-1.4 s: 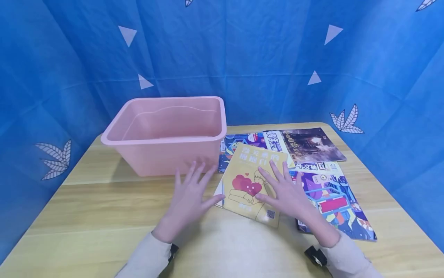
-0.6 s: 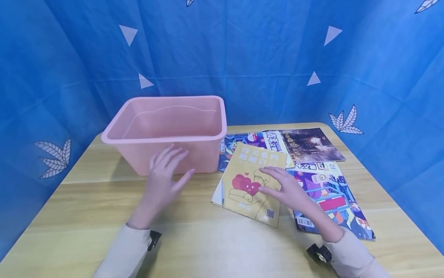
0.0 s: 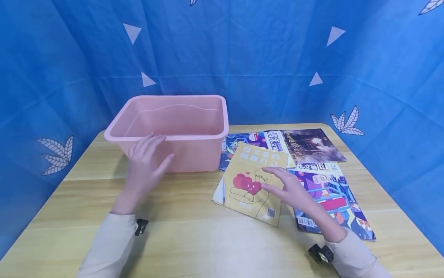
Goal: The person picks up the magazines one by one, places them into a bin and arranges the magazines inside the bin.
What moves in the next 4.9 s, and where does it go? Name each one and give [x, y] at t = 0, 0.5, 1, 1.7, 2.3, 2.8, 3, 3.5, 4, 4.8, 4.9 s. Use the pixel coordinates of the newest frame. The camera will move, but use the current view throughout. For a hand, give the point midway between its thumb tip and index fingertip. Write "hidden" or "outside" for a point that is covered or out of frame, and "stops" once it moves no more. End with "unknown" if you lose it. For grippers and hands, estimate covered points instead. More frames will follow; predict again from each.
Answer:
left hand: [165, 146] [137, 136] [121, 133] [116, 132] stops
right hand: [260, 177] [260, 178] [259, 180] [259, 182] [262, 173] [263, 166] [263, 163] [259, 160] [261, 158] stops

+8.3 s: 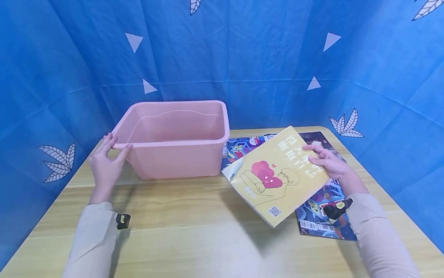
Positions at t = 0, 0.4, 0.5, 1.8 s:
yellow magazine with heart illustration: [279, 173] [276, 158] [274, 157] [242, 123]
right hand: [304, 153] [305, 145] [304, 144] [282, 117]

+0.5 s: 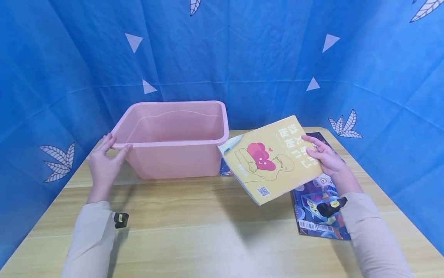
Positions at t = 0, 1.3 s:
yellow magazine with heart illustration: [273, 158] [242, 123]
right hand: [303, 144] [280, 118]

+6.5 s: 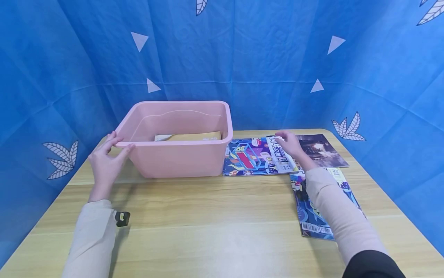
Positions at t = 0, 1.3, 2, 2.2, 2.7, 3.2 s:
right hand: [274, 136] [278, 154] [286, 149] [286, 149] [286, 146] [290, 140]

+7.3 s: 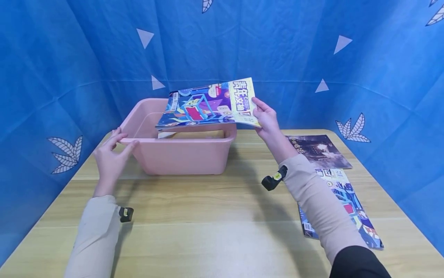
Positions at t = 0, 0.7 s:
left hand: [127, 136] [146, 125]

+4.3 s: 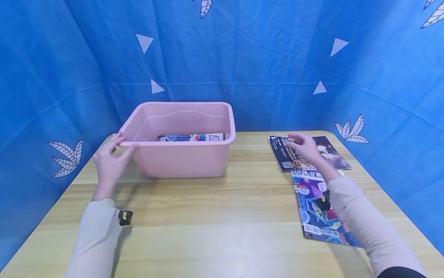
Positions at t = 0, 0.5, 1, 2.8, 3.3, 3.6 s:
right hand: [286, 139] [302, 145] [316, 150] unknown

